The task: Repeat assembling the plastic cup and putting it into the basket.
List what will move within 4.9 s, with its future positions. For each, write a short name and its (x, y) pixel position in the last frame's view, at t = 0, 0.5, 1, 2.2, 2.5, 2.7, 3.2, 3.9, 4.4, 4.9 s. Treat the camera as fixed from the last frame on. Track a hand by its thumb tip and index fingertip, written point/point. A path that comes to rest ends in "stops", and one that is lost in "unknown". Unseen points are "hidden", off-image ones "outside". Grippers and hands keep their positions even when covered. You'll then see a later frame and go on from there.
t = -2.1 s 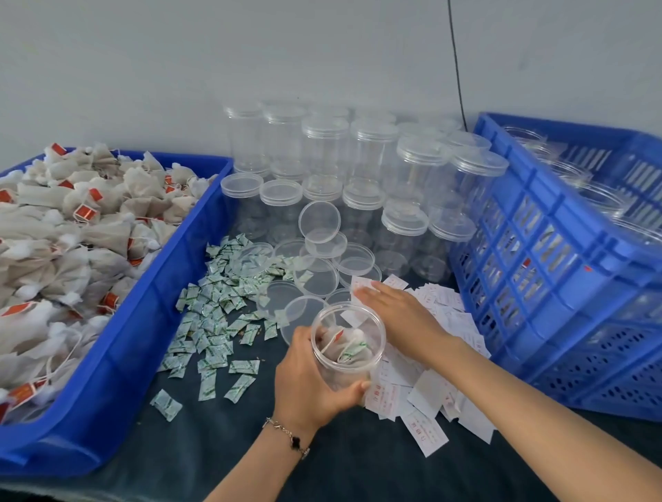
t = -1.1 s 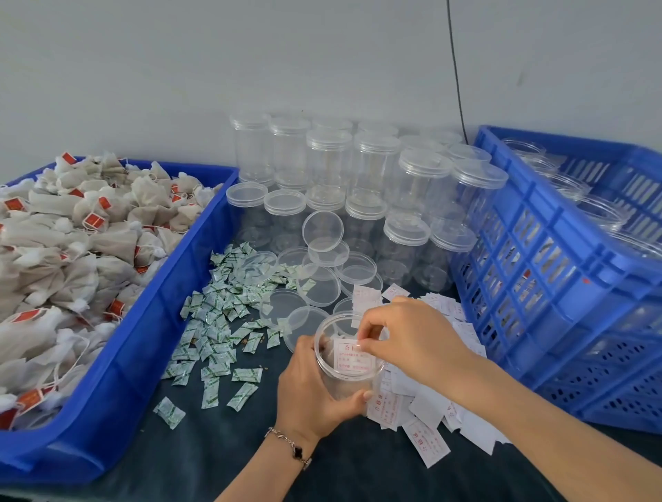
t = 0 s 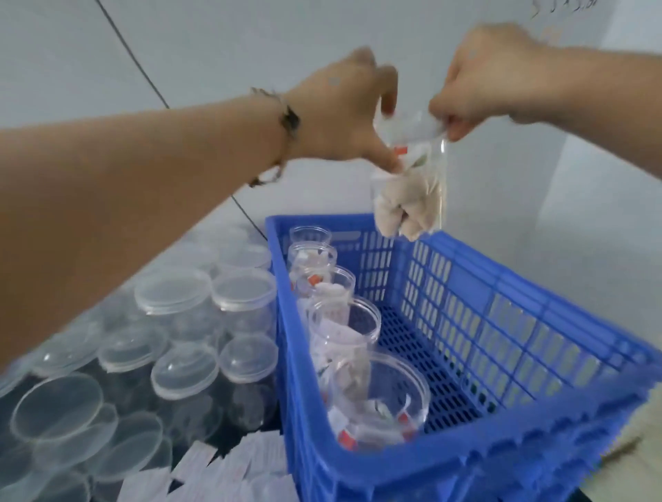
clear plastic jar: (410, 176) (361, 277) hidden hidden hidden hidden hidden hidden hidden hidden
white paper label with red print: (301, 339) (356, 271) hidden hidden hidden hidden hidden hidden hidden hidden
clear plastic jar: (46, 318) (46, 318) (46, 318) (46, 318) (46, 318) (46, 318) (43, 313) outside outside outside
clear plastic lid: (28, 281) (28, 281) (28, 281) (28, 281) (28, 281) (28, 281) (17, 280) outside outside outside
left hand: (410, 164)/(391, 111) (359, 255)/(354, 254) (362, 271)/(362, 266) (228, 206)/(224, 206) (47, 225)/(36, 227) outside (10, 353)/outside outside outside outside
right hand: (442, 104)/(444, 121) (375, 255)/(373, 260) (349, 293)/(347, 289) (270, 207)/(258, 192) (146, 231)/(129, 221) (80, 282)/(83, 261) (3, 311)/(52, 256) outside outside outside

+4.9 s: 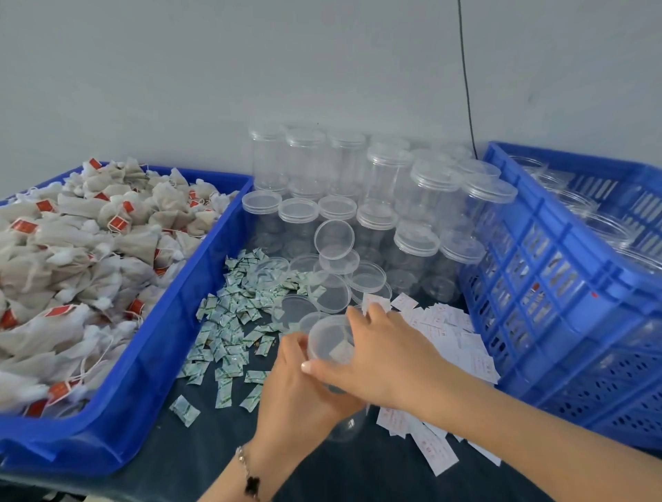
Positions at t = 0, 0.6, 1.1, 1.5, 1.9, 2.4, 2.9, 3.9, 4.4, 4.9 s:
clear plastic jar: (341, 398) (327, 365) (326, 362) (327, 361) (327, 361) (326, 361) (327, 355) (329, 342) (322, 339) (226, 308)
clear plastic lid: (336, 341) (315, 316) (315, 318) (316, 318) (310, 313) (313, 328) (314, 324) (320, 253) (371, 277) hidden
left hand: (369, 398)/(319, 340) (348, 362)/(309, 313) (354, 360)/(307, 318) (353, 359)/(306, 318) (337, 348)/(320, 320) (350, 354)/(321, 312) (355, 358)/(313, 310) (357, 361)/(317, 312) (352, 357)/(308, 308) (263, 314)/(205, 284)
right hand: (302, 365)/(342, 309) (286, 332)/(326, 301) (287, 347)/(331, 319) (294, 347)/(329, 312) (282, 312)/(321, 294) (297, 335)/(284, 313) (322, 359)/(277, 313) (307, 295)/(311, 235) (364, 297)/(387, 257) (211, 242)/(208, 249)

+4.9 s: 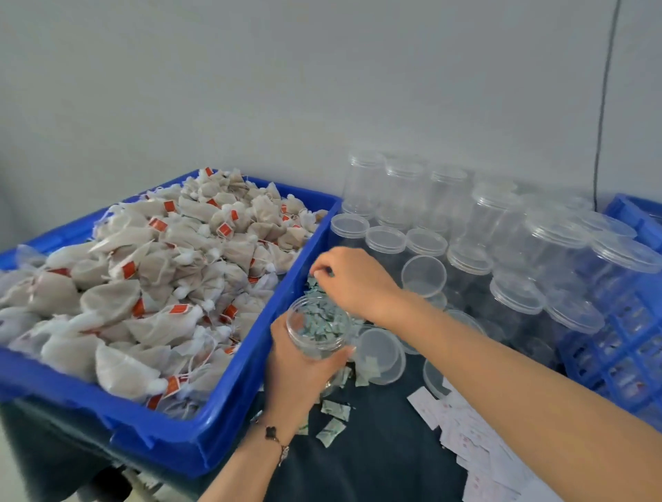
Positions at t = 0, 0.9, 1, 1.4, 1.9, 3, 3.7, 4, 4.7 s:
tea bag with red tag: hidden hidden hidden (313, 292) hidden (318, 345) (322, 346) (321, 345) hidden
tea bag with red tag: hidden hidden hidden hidden hidden hidden (255, 276) (288, 264) (318, 345)
left hand: (358, 349)/(303, 306) (345, 357)/(300, 312) stops
right hand: (318, 267)/(310, 271) (267, 241)/(266, 247) (267, 229)/(268, 237) (306, 232)/(308, 235) (269, 261)/(260, 268) (244, 284)/(239, 285) (270, 258)/(252, 262) (296, 248)/(288, 244) (237, 298)/(235, 301)

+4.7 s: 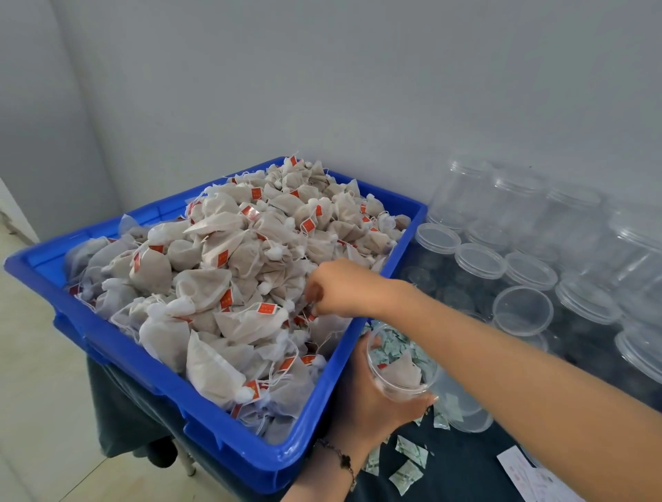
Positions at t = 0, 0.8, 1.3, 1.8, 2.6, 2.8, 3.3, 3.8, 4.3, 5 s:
clear plastic jar: (401, 365) (401, 362) (401, 363) (401, 364) (402, 365) (440, 416) (447, 429) (447, 430) outside outside
tea bag with red tag: hidden hidden hidden (344, 305) (399, 372) (432, 423) (458, 439) (460, 439) outside outside
small green sachet: hidden hidden hidden hidden hidden hidden hidden (473, 399) outside outside
right hand: (319, 304)/(315, 306) (396, 302)/(393, 306) (311, 306)/(310, 310) (348, 263)/(352, 276) (427, 292)/(416, 295) (427, 331)/(415, 329) (425, 338)/(410, 330) (472, 393)/(468, 384) outside/(592, 499) outside

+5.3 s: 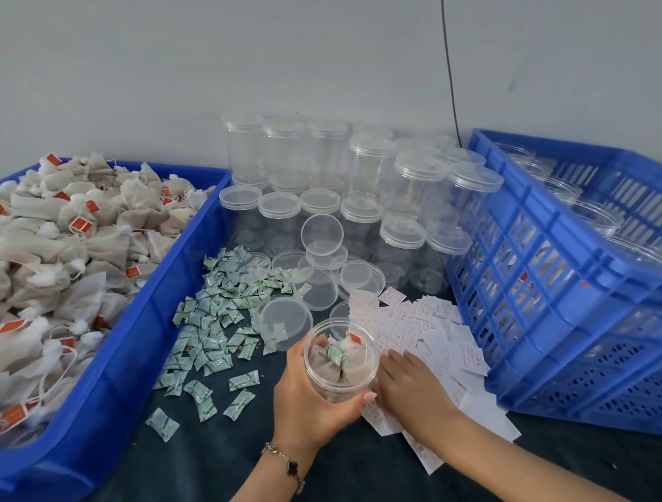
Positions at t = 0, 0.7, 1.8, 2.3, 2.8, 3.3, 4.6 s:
clear plastic jar: (340, 362) (338, 363) outside hidden hidden hidden hidden
white paper label with red print: hidden (341, 364) outside hidden hidden hidden hidden
left hand: (376, 396)/(327, 335) (373, 389)/(325, 334) outside (618, 176)/(595, 171) (596, 192)/(576, 193) (517, 98)/(507, 101) (381, 167)/(345, 135)
right hand: (381, 419)/(384, 392) (378, 351)/(343, 342) outside unknown

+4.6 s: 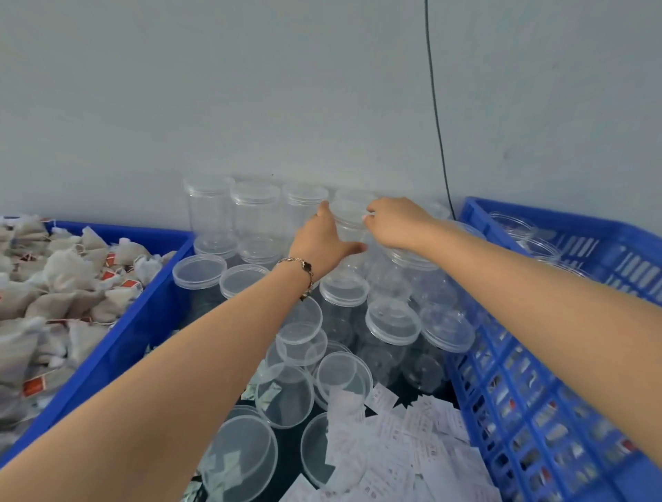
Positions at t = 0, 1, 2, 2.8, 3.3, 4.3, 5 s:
clear plastic jar: (351, 240) outside outside outside outside outside outside
clear plastic lid: (355, 208) outside outside outside outside (341, 368) (341, 368)
left hand: (366, 246)/(325, 205) outside outside outside outside outside/(44, 449) outside/(84, 457)
right hand: (369, 215)/(372, 216) outside outside/(208, 490) outside outside (158, 378)/(151, 342) outside

